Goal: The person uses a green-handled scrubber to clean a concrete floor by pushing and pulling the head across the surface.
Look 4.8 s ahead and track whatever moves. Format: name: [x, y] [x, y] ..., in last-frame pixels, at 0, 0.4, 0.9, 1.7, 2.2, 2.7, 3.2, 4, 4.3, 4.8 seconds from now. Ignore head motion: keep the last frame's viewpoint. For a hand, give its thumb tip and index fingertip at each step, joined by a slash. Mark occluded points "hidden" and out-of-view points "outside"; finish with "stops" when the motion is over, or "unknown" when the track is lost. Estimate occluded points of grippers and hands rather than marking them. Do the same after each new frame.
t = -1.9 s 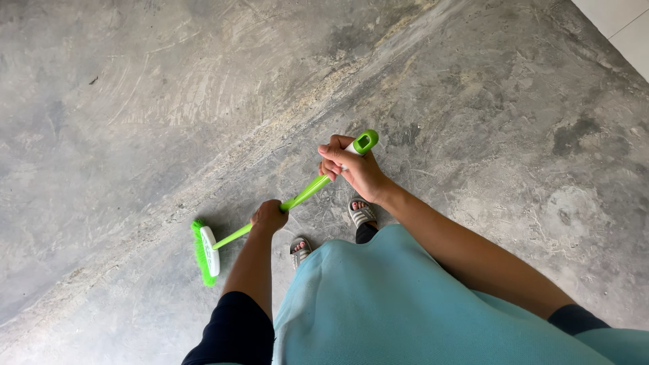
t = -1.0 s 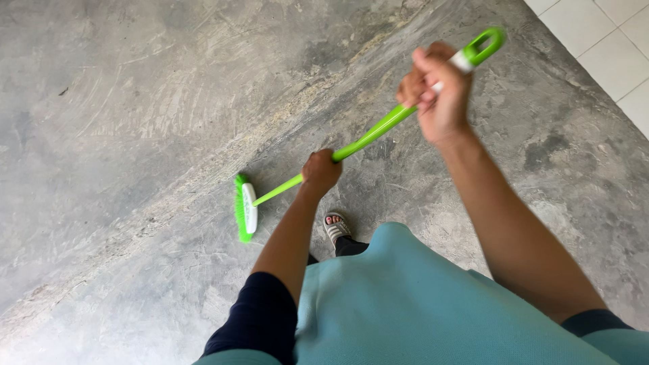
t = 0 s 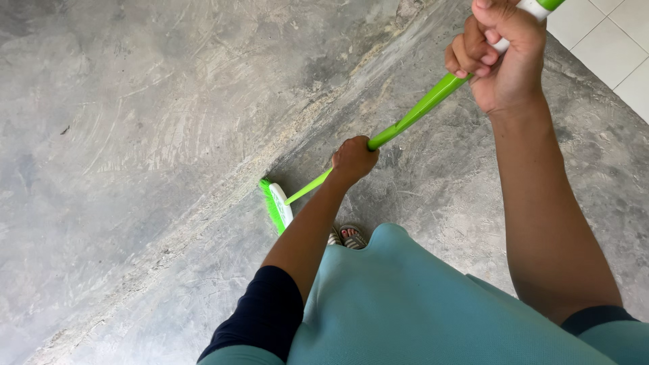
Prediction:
green and white long-handled scrubber: [376, 142] [323, 192] [339, 172] [384, 142] [330, 182] [422, 115] [319, 185] [408, 140] [353, 174] [390, 142]
left hand: [376, 150]/[370, 152] [320, 198]/[317, 201] [333, 179]/[330, 181] [377, 155]/[371, 157] [324, 189]/[320, 190] [419, 125]/[411, 127] [314, 193]/[310, 194] [401, 149]/[396, 153] [348, 183]/[344, 185] [382, 152]/[377, 155]
right hand: [482, 8]/[499, 49] [375, 104]/[390, 122] [414, 68]/[428, 93] [475, 16]/[480, 40] [381, 104]/[395, 119] outside [363, 112]/[375, 125] outside/[541, 29] [412, 81]/[430, 98] [497, 3]/[513, 35]

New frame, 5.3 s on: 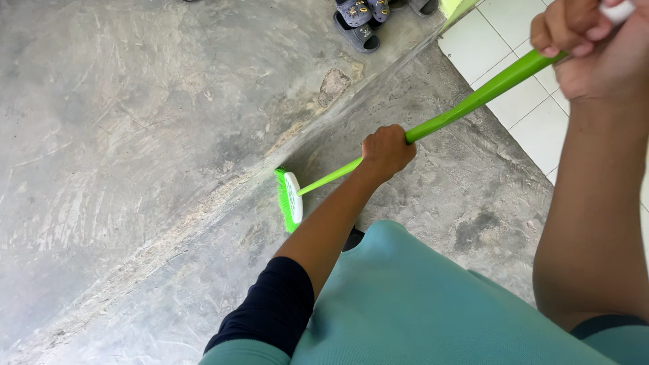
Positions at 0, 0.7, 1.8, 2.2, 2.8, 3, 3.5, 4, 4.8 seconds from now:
green and white long-handled scrubber: [414, 135] [323, 179] [283, 205] [345, 162] [426, 123] [412, 129] [342, 164] [334, 180] [320, 191]
left hand: [407, 145]/[398, 150] [322, 186]/[319, 190] [282, 211]/[279, 212] [343, 170]/[339, 172] [412, 136]/[405, 139] [401, 139]/[396, 142] [342, 170]/[335, 171] [335, 185]/[331, 184] [320, 194]/[315, 197]
right hand: outside/[614, 46] [389, 83]/[403, 105] [327, 133]/[344, 147] [434, 50]/[450, 77] outside/[621, 11] outside/[573, 22] [415, 73]/[431, 94] [383, 115]/[395, 125] [366, 124]/[385, 134]

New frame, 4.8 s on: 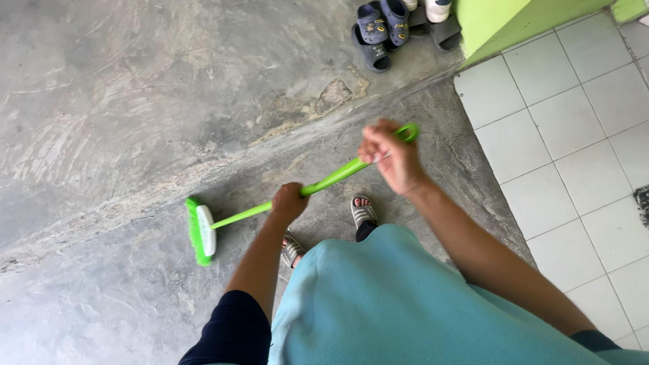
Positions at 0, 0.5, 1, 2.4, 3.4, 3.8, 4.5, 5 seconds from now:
green and white long-handled scrubber: [308, 190] [373, 157] [318, 184] [268, 202] [264, 210] [353, 172] [267, 215] [360, 166]
left hand: [308, 193]/[303, 195] [370, 161]/[365, 164] [315, 187]/[312, 191] [267, 206]/[264, 207] [265, 213]/[262, 215] [351, 180]/[345, 182] [267, 220]/[264, 221] [361, 175]/[354, 180]
right hand: [368, 132]/[384, 147] [506, 50]/[515, 92] [394, 115]/[405, 139] [315, 161]/[326, 176] [304, 171]/[315, 187] [452, 75]/[467, 110] [312, 169]/[326, 183] [465, 54]/[481, 95]

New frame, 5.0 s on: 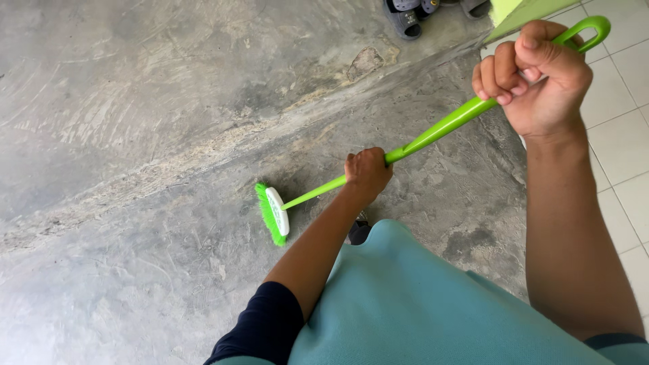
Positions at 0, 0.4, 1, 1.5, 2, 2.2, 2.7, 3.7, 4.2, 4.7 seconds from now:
green and white long-handled scrubber: [393, 156] [326, 197] [363, 177] [316, 204] [318, 205] [376, 184] [349, 198] [367, 187] [284, 227] [403, 177]
left hand: [388, 164]/[381, 169] [320, 204]/[317, 207] [359, 184]/[352, 186] [313, 211]/[307, 212] [317, 210]/[311, 214] [375, 193]/[367, 193] [345, 205]/[338, 208] [361, 192]/[353, 196] [280, 234]/[276, 233] [398, 184]/[393, 186]
right hand: [533, 37]/[544, 82] [396, 134]/[406, 155] [473, 84]/[480, 120] [380, 142]/[391, 162] [391, 136]/[397, 156] [493, 88]/[503, 124] [438, 122]/[446, 146] [466, 115]/[476, 144] [330, 193]/[339, 207] [534, 70]/[543, 109]

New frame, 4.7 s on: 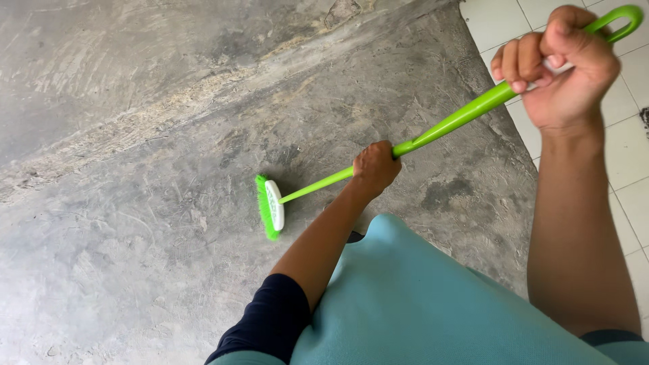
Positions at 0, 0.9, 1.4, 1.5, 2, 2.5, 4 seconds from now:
green and white long-handled scrubber: [401, 149] [334, 189] [385, 186] [368, 189] [279, 210] [367, 197] [273, 221]
left hand: [394, 157]/[388, 159] [329, 198]/[323, 195] [378, 191]/[372, 191] [358, 197]/[354, 195] [272, 215]/[269, 214] [363, 205]/[355, 203] [273, 226]/[265, 224]
right hand: [559, 28]/[561, 76] [433, 120]/[439, 148] [539, 106]/[538, 149] [503, 121]/[502, 155] [340, 170]/[340, 187] [490, 119]/[492, 155] [323, 182]/[329, 199]

